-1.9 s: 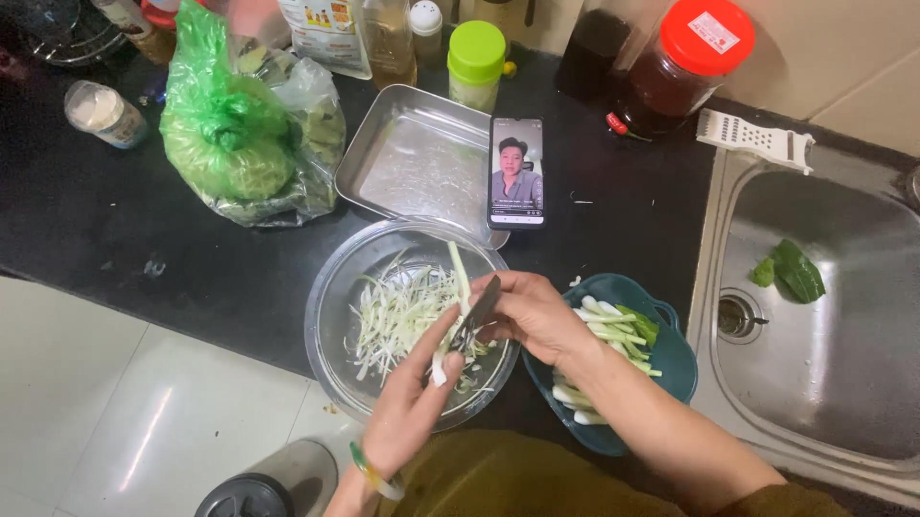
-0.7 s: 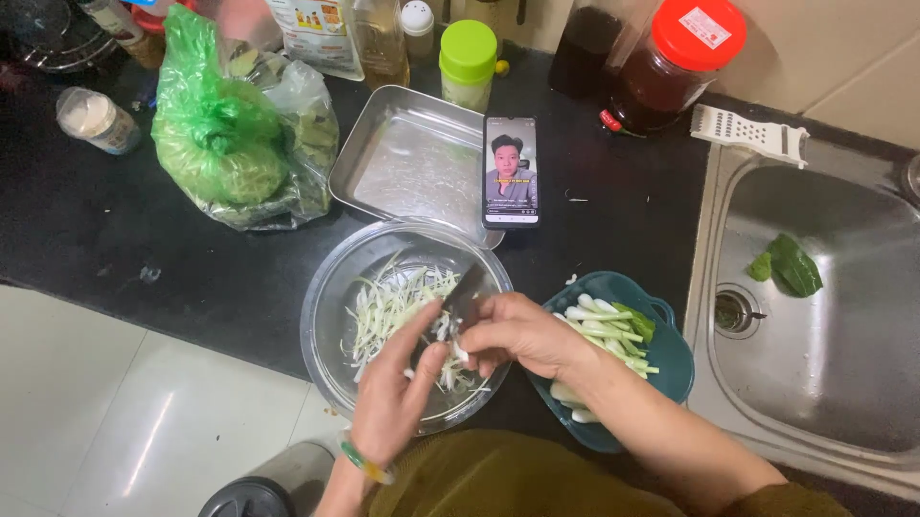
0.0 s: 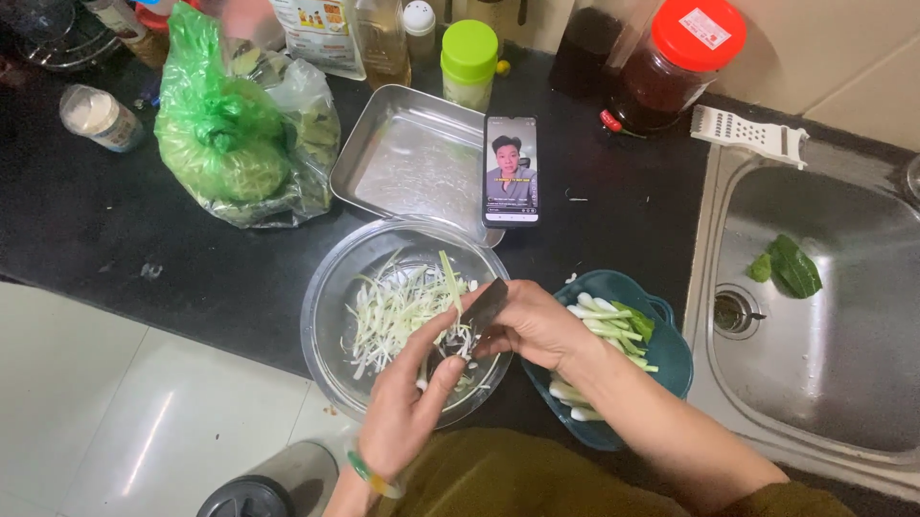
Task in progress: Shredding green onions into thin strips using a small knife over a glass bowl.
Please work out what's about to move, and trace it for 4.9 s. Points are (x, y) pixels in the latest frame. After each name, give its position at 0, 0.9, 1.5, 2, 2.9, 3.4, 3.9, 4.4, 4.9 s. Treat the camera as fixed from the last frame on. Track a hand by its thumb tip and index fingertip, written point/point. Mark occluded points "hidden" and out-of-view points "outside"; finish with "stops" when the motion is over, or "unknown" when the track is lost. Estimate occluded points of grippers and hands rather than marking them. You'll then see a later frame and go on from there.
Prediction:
small knife with wooden handle: (453, 342) (457, 343) (457, 341) (457, 344) (416, 329) (359, 379) (369, 375) (442, 382) (444, 392)
green onion stalk: (456, 299) (463, 287) (463, 293) (465, 309) (470, 329) hidden hidden hidden hidden
green onion stalk: hidden hidden hidden hidden hidden hidden hidden (572, 340) (507, 334)
left hand: (458, 361)/(453, 312) (457, 366)/(447, 309) (459, 358)/(453, 307) (456, 364)/(451, 329) (414, 350)/(418, 309) (389, 336)/(379, 297) (364, 336)/(369, 313) (447, 362)/(480, 328) (443, 373)/(479, 325)
right hand: (465, 313)/(459, 310) (465, 302)/(466, 300) (468, 308)/(463, 302) (464, 331)/(459, 325) (466, 340)/(463, 344) (460, 327)/(465, 327) (555, 323)/(555, 325) (564, 347)/(550, 329) (492, 337)/(483, 324)

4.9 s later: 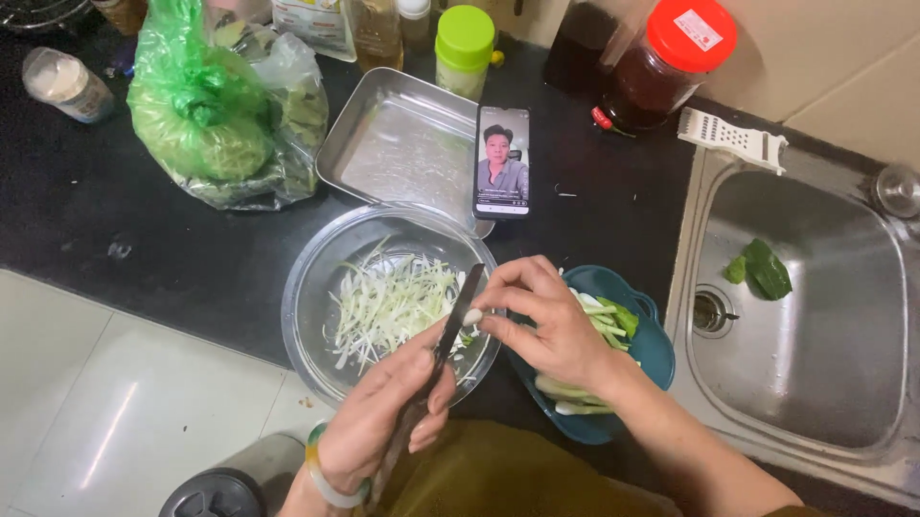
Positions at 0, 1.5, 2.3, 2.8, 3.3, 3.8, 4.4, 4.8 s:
small knife with wooden handle: (431, 373) (466, 351) (449, 339) (447, 328) (442, 331) (409, 301) (447, 326) (447, 322)
green onion stalk: (496, 317) (460, 303) (465, 284) (463, 317) (455, 279) (450, 318) (458, 278) (455, 288)
left hand: (432, 353)/(468, 307) (463, 368)/(453, 307) (459, 357)/(454, 303) (449, 345)/(438, 289) (448, 346)/(443, 296) (422, 314)/(412, 272) (454, 341)/(446, 291) (453, 335)/(446, 288)
right hand: (481, 320)/(472, 306) (478, 319)/(464, 311) (469, 298)/(467, 290) (466, 344)/(457, 344) (457, 285)/(456, 283) (455, 339)/(445, 337) (463, 285)/(450, 279) (466, 309)/(452, 303)

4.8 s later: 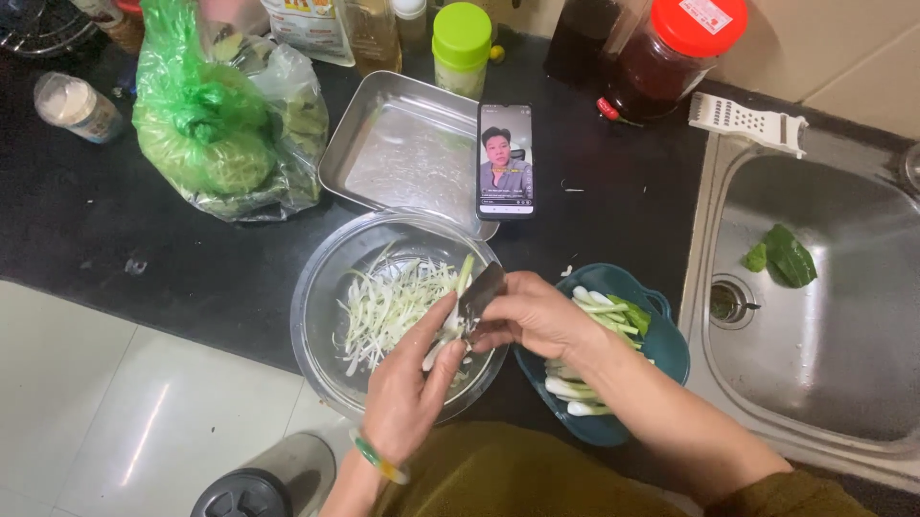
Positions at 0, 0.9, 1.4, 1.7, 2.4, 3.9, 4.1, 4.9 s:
small knife with wooden handle: (453, 330) (447, 334) (453, 336) (452, 337) (433, 323) (408, 321) (359, 315) (366, 370)
green onion stalk: (461, 294) (457, 284) (460, 294) (459, 300) (468, 309) (470, 329) (502, 301) hidden
left hand: (459, 345)/(451, 295) (452, 349)/(449, 301) (456, 354)/(449, 307) (454, 352)/(448, 323) (443, 341)/(435, 295) (417, 341)/(411, 307) (366, 334)/(364, 294) (367, 331)/(381, 318)
right hand: (473, 315)/(459, 310) (462, 296)/(459, 296) (467, 311)/(459, 305) (467, 329)/(452, 320) (474, 312)/(470, 310) (473, 339)/(460, 334) (500, 320)/(484, 301) (565, 301)/(560, 299)

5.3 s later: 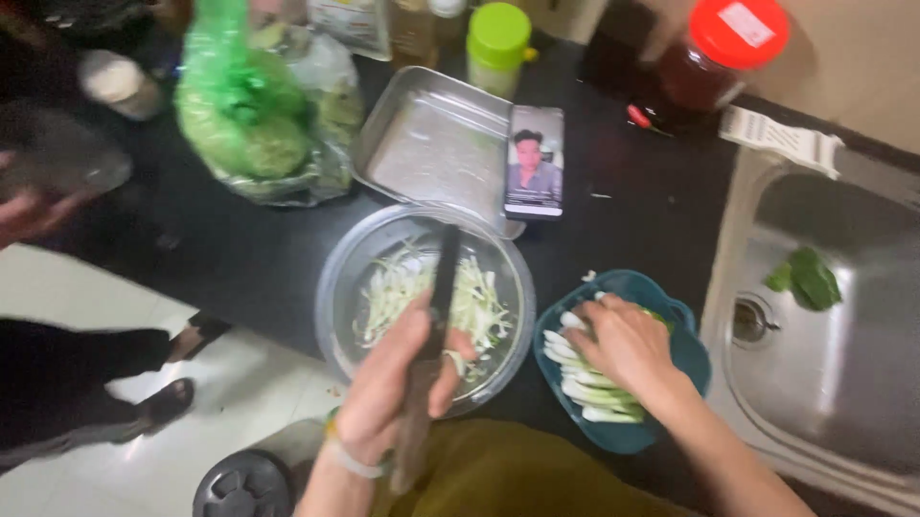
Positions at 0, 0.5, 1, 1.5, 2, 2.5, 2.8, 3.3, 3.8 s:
small knife with wooden handle: (428, 352) (452, 402) (484, 385) (489, 392) (483, 338) (437, 316) (484, 351) (461, 332) (482, 344)
green onion stalk: hidden (581, 312) (559, 328) (555, 338) (485, 295) (493, 328) (492, 286) (489, 347) (495, 282)
left hand: (422, 314)/(456, 282) (474, 347)/(497, 316) (490, 356)/(523, 321) (487, 371)/(527, 337) (489, 358)/(486, 308) (450, 333)/(442, 286) (492, 364)/(482, 309) (477, 344)/(465, 291) (489, 358)/(478, 304)
right hand: (569, 331)/(584, 322) (571, 313)/(569, 320) (554, 337)/(539, 325) (546, 356)/(539, 316) (510, 327)/(490, 296) (500, 352)/(486, 339) (495, 302)/(496, 293) (496, 362)/(478, 357) (495, 299)/(489, 289)

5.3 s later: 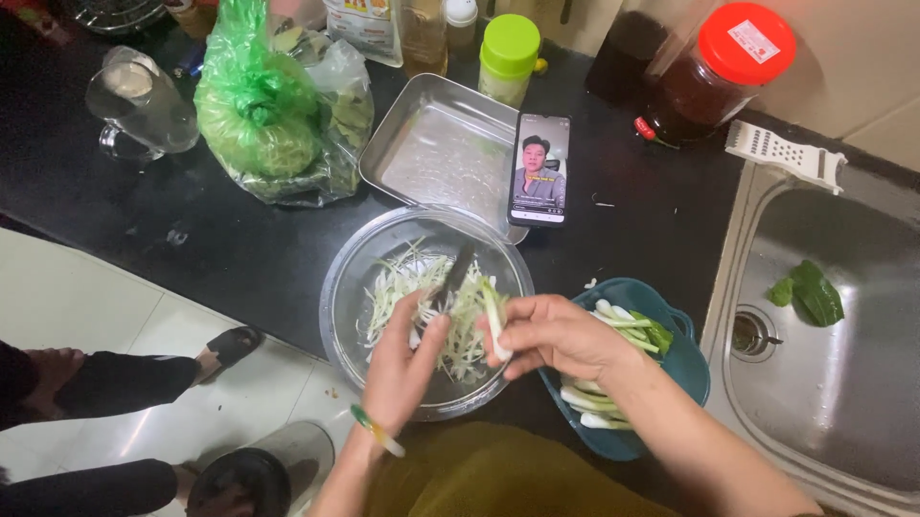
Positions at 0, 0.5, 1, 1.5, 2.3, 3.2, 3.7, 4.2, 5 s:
small knife with wooden handle: (434, 306) (482, 341) (449, 312) (477, 335) stops
green onion stalk: (494, 319) (487, 289) (484, 335) (488, 284) (489, 293) (487, 287) (478, 312) (489, 310) (488, 289)
left hand: (444, 318)/(434, 284) (486, 356)/(479, 304) (460, 329)/(458, 286) (485, 353)/(474, 297) (481, 354)/(479, 311) (481, 354)/(475, 302) (481, 352)/(470, 302) (482, 347)/(478, 316) (481, 358)/(480, 304)
right hand: (496, 345)/(478, 332) (493, 296)/(499, 296) (492, 355)/(485, 354) (489, 293)/(482, 287) (503, 317)/(492, 309) (495, 296)/(488, 295) (489, 326)/(478, 320) (489, 338)/(474, 324) (494, 298)/(483, 284)

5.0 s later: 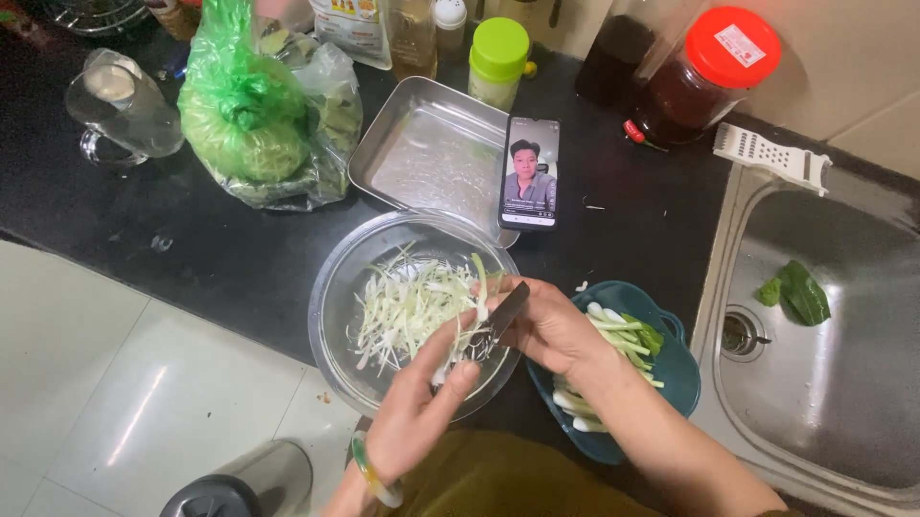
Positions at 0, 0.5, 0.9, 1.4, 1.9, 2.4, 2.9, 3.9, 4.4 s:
small knife with wooden handle: (476, 343) (478, 344) (475, 347) (389, 306) (483, 350) (475, 335) (386, 368) (422, 355) (448, 365)
green onion stalk: (482, 293) (477, 302) (479, 311) (520, 322) (493, 303) (485, 309) hidden hidden hidden
left hand: (475, 364)/(473, 309) (480, 362)/(473, 316) (475, 360)/(476, 323) (389, 315)/(388, 292) (480, 371)/(485, 317) (474, 354)/(472, 324) (397, 326)/(422, 309) (429, 329)/(449, 299) (456, 342)/(454, 297)
right hand: (488, 302)/(476, 288) (482, 310)/(477, 310) (480, 336)/(479, 330) (529, 339)/(494, 312) (491, 306)/(478, 281) (480, 331)/(487, 314) (479, 361)/(462, 325) (550, 358)/(556, 343) (563, 329)/(553, 325)

